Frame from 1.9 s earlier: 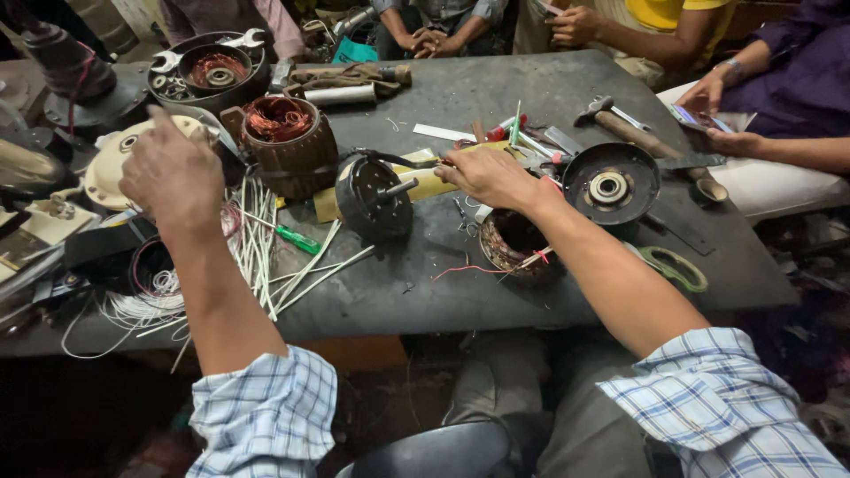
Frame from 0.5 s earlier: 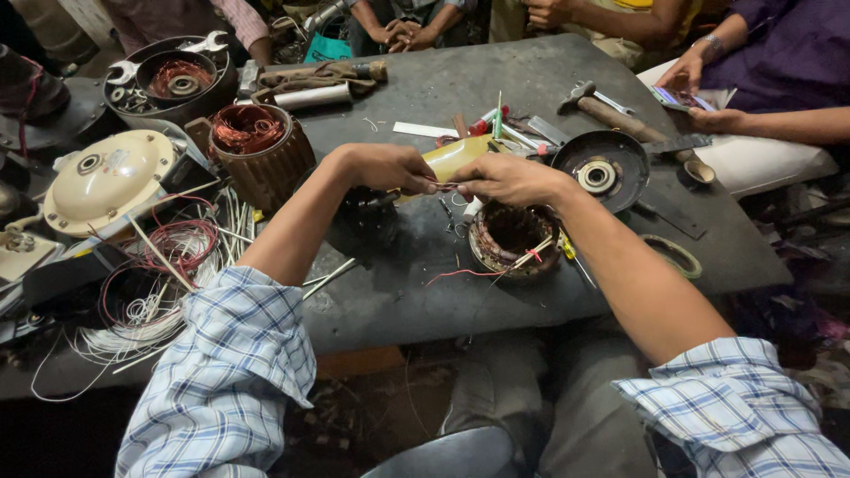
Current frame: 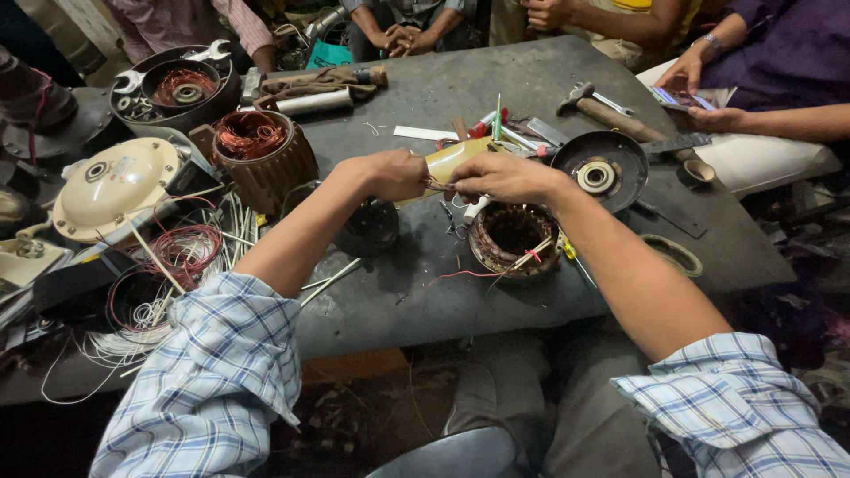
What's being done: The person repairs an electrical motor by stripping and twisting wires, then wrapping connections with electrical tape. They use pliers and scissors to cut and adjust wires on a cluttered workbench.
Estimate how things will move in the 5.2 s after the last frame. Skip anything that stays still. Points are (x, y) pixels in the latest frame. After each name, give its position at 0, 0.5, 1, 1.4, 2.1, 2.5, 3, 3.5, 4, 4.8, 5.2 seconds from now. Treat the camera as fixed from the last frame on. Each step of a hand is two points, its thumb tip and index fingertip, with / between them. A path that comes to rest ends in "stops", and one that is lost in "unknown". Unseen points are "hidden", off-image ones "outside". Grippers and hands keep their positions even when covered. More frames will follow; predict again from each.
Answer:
thin motor lead wires: (440, 186) (430, 177) (427, 178) (423, 173) (419, 181) (422, 183) (423, 187) (412, 194) stops
left hand: (421, 192)/(417, 185) (429, 192)/(407, 183) (423, 189)/(409, 204) (425, 178)/(409, 198) (419, 183)/(416, 196) (418, 187)/(416, 198) (418, 189)/(413, 194) (413, 198)/(408, 207) (411, 199)/(409, 208) (415, 200)/(414, 209) (417, 201)/(416, 210)
right hand: (454, 189)/(450, 196) (445, 182)/(447, 173) (445, 183)/(445, 177) (429, 188)/(442, 172) (427, 187)/(442, 182) (427, 189)/(431, 186) (429, 193)/(438, 188) (423, 198)/(427, 193) (428, 213)/(430, 195) (431, 196)/(447, 196) (427, 200)/(448, 198)

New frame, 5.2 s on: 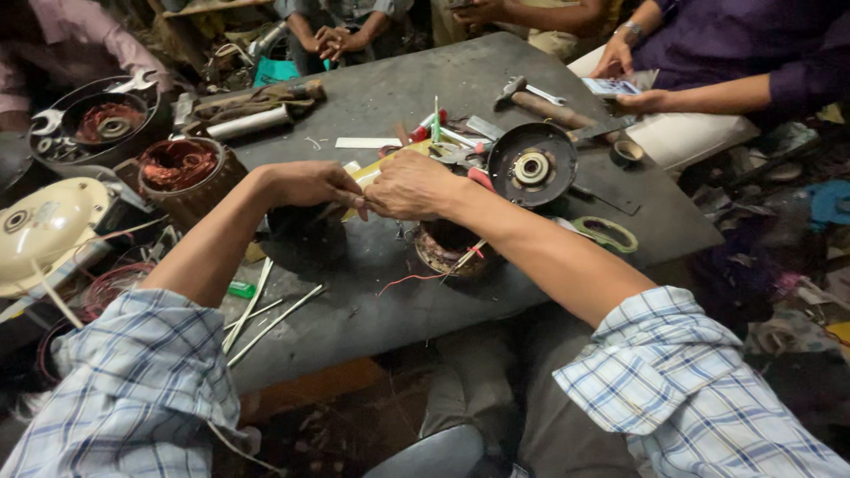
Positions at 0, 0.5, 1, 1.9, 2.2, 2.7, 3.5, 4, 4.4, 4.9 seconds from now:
black electrical tape roll: (627, 154) (627, 154) (627, 154) (555, 278) (495, 384) (476, 414) (489, 436) (474, 434) (481, 451) (479, 448)
left hand: (361, 207)/(364, 215) (361, 211)/(358, 222) (357, 210)/(350, 223) (456, 325)/(433, 229) (527, 459)/(475, 333) (504, 454)/(468, 361) outside/(491, 366) outside/(477, 369) outside/(498, 399) outside/(486, 376)
right hand: (372, 204)/(394, 200) (376, 208)/(393, 206) (543, 100)/(548, 85) (574, 303)/(584, 269) (529, 408)/(531, 376) (510, 421)/(519, 406) (533, 434)/(523, 436) (537, 433)/(529, 429) (550, 387)/(538, 382) (585, 421)/(543, 392)

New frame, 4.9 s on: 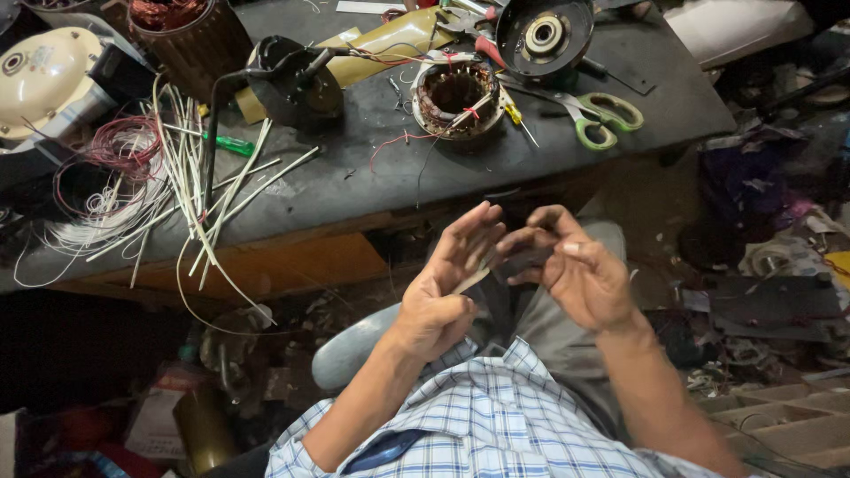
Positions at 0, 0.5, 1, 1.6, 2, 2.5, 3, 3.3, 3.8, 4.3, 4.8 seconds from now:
black electrical tape roll: (471, 276) (484, 308) (498, 303) (508, 314) (514, 323) hidden hidden hidden (343, 168) stops
thin motor lead wires: (372, 56) (372, 56) (372, 56) (372, 56) (372, 56) (372, 56) (372, 56) (372, 56) (389, 72) (379, 68) (380, 64)
left hand: (470, 314)/(484, 208) (482, 341)/(499, 225) (519, 325)/(519, 262) (520, 342)/(522, 241) (521, 362)/(529, 240) (540, 377)/(556, 301) (350, 175)/(335, 115) (355, 153)/(342, 103) (380, 78)/(397, 32) (375, 78)/(395, 30) (378, 81)/(374, 84)
right hand: (569, 245)/(535, 225) (509, 317)/(515, 300) (517, 311)/(519, 295) (538, 326)/(531, 309) (533, 338)/(523, 318) (595, 374)/(581, 353) (634, 300)/(635, 298) (587, 227)/(584, 222) (406, 60)/(407, 36) (383, 83)/(391, 74) (388, 71)/(395, 59)

